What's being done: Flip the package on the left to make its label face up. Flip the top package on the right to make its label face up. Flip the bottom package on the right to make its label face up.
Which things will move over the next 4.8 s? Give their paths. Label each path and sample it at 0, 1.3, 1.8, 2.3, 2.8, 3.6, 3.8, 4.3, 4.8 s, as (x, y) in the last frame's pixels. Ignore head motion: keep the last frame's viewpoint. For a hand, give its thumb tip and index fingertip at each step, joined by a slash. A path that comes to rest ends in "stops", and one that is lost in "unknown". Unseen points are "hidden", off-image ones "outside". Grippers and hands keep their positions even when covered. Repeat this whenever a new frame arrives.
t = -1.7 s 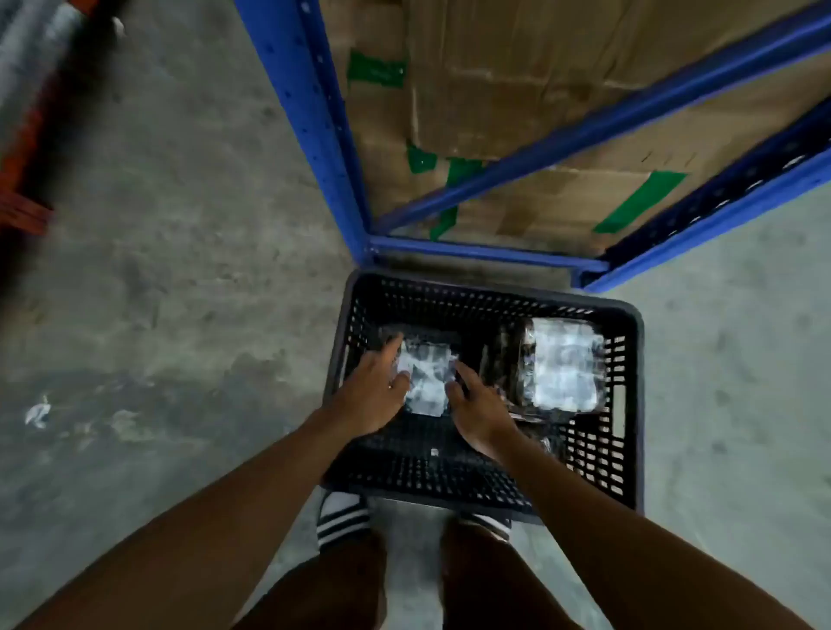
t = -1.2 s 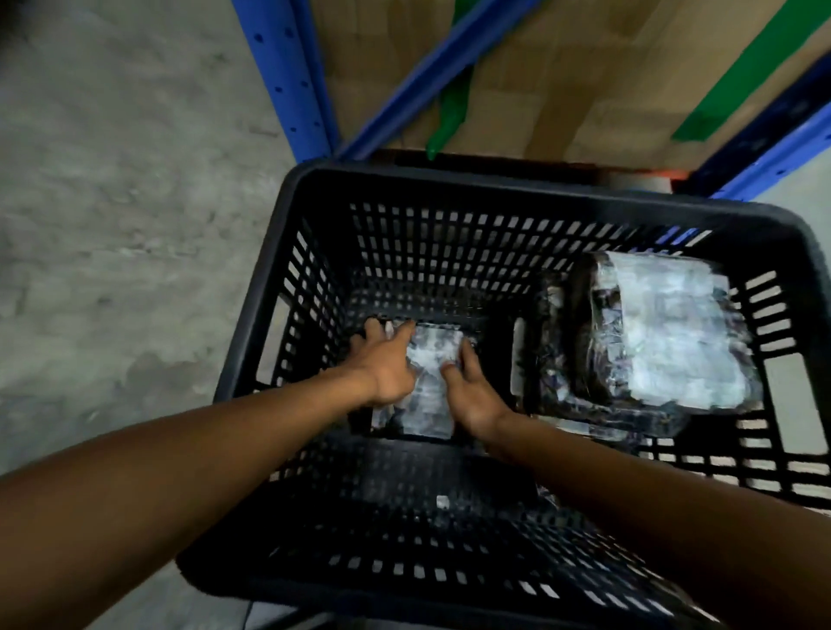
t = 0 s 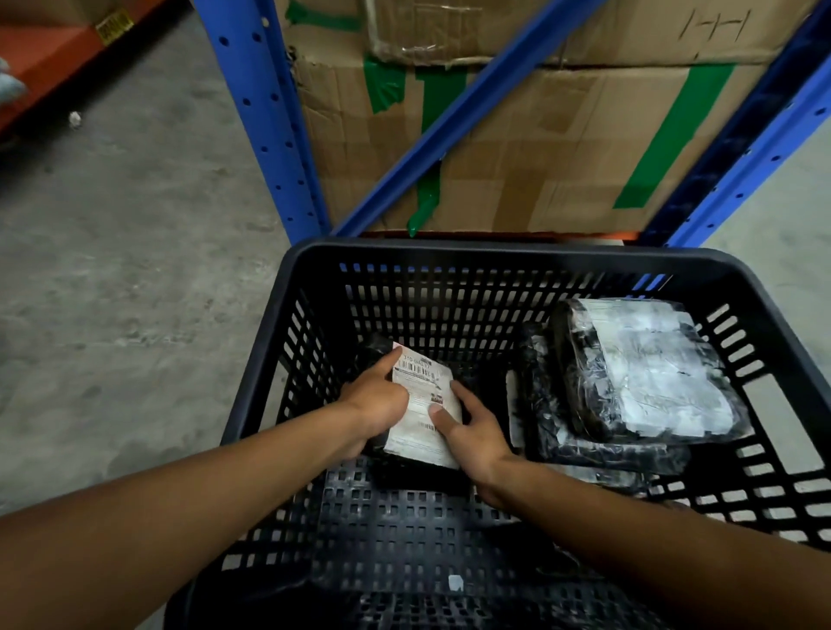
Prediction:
flat black package with white label: (418, 409) (453, 448) stops
black plastic-wrapped package with white label: (649, 368) (649, 368) (649, 368) (632, 374) (569, 314) (410, 414) (405, 409) (411, 482) (411, 482)
black package with barcode shipping label: (571, 435) (571, 435) (571, 435) (571, 435) (571, 435) (571, 435) (571, 435) (571, 435) (602, 398)
left hand: (393, 401)/(401, 341) (551, 547)/(540, 508) (585, 408)/(580, 398) (583, 362)/(586, 301) (632, 323)/(539, 262) (387, 401)/(374, 344) (386, 386)/(349, 332) (398, 363)/(384, 314) (584, 377)/(588, 321)
right hand: (432, 406)/(450, 383) (644, 569)/(592, 499) (667, 370)/(660, 377) (659, 360)/(685, 327) (691, 241)/(606, 258) (416, 395)/(440, 360) (409, 397)/(437, 350) (436, 368)/(436, 334) (624, 375)/(643, 349)

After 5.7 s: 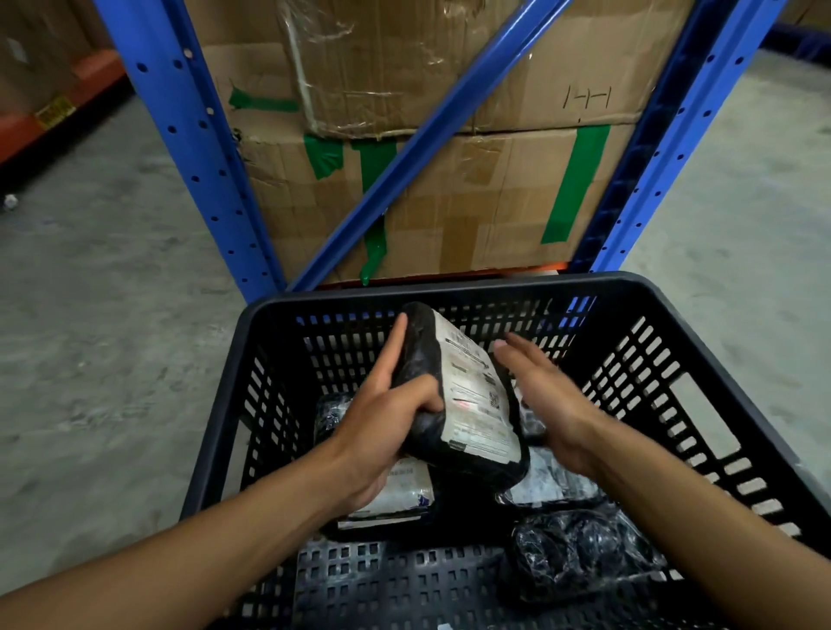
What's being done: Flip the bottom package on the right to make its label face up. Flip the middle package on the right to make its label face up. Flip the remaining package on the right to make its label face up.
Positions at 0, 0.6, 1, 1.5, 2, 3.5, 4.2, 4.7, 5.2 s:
black package with barcode shipping label: (461, 394) (399, 425) (364, 439) (373, 437) (373, 437) hidden hidden hidden hidden
large black package with wide white label: (548, 478) (548, 478) (548, 478) (548, 478) (540, 437) (370, 411) stops
small black package with white label: hidden hidden hidden hidden hidden (518, 449) (518, 449) (516, 426) (500, 393)
left hand: (444, 408)/(415, 308) (382, 400)/(348, 328) (348, 424)/(321, 365) (394, 384)/(396, 333) (543, 446)/(534, 378) (335, 387)/(315, 330) (513, 370)/(511, 336) (568, 436)/(529, 376) (529, 434)/(494, 351)
right hand: (496, 341)/(502, 332) (427, 398)/(460, 349) (391, 423)/(422, 360) (491, 377)/(488, 358) (570, 380)/(545, 419) (385, 382)/(396, 324) (544, 372)/(537, 380) (569, 371)/(540, 404) (562, 373)/(527, 397)

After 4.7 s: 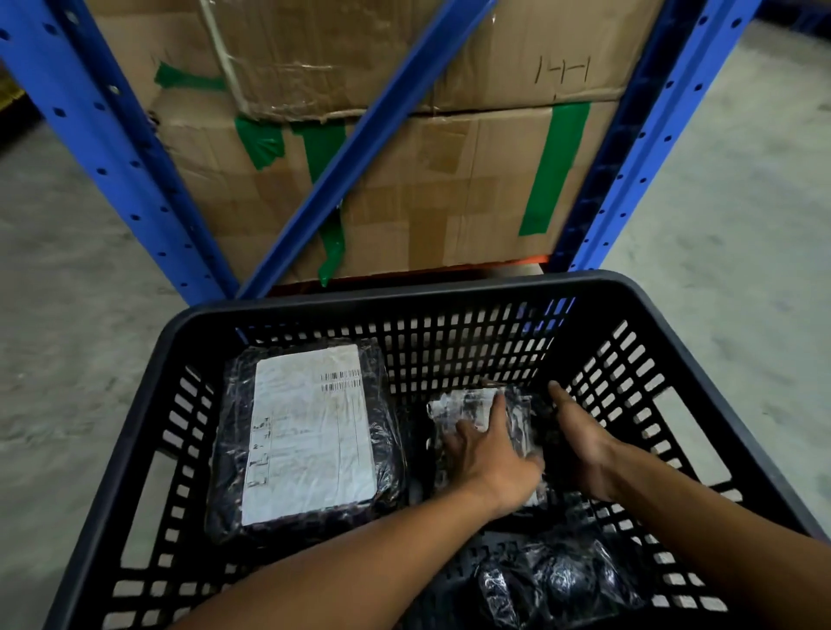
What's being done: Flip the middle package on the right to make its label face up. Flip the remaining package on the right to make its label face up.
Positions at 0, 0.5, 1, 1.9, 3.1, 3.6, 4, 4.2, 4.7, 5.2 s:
small black package with white label: (487, 442) (463, 412) (504, 451) (475, 458) (475, 458) (475, 458) (475, 458) (475, 458) hidden hidden
lumpy black plastic-wrapped package: (558, 579) (558, 579) (558, 579) (566, 582) (556, 475) (560, 550) (501, 465) (508, 445) (515, 448) (515, 448)
left hand: (543, 453)/(503, 385) (498, 454)/(461, 361) (483, 462)/(469, 392) (556, 626)/(542, 571) (495, 473)/(463, 389) (542, 517)/(490, 419) (478, 458)/(428, 419) (490, 444)/(443, 409) (522, 477)/(482, 405) (274, 382)/(251, 328)
right hand: (547, 378)/(517, 411) (538, 381)/(502, 406) (509, 412)/(517, 396) (581, 560)/(577, 550) (562, 446)/(544, 384) (515, 457)/(511, 404) (522, 449)/(536, 410) (533, 434)/(551, 393) (547, 410)/(555, 374) (363, 381)/(377, 329)

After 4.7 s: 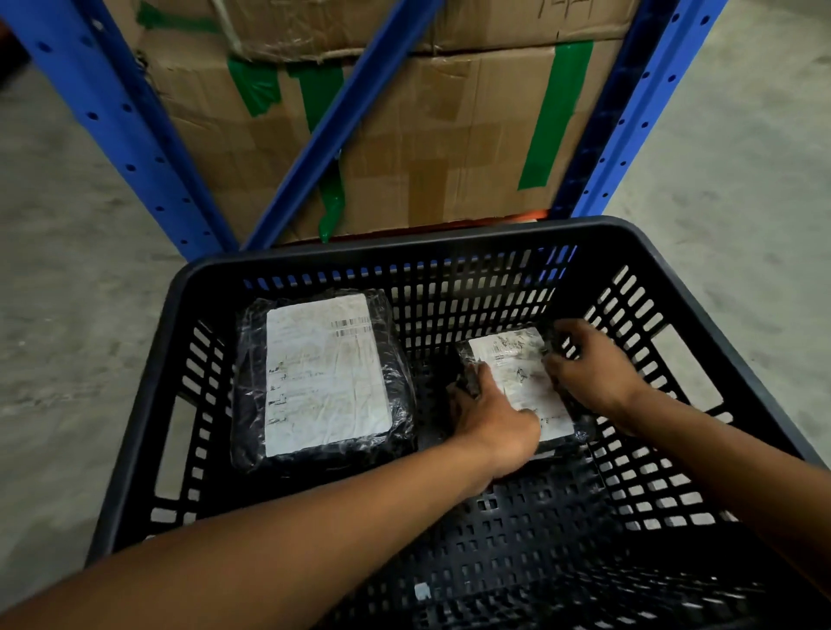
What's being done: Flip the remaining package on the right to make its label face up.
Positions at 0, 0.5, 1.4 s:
large black package with wide white label: (323, 379) (321, 382) (527, 365)
left hand: (523, 414)/(482, 352) (282, 329)/(253, 279) (502, 384)/(474, 319)
right hand: (544, 355)/(551, 322) (369, 325)/(380, 277) (545, 339)/(551, 295)

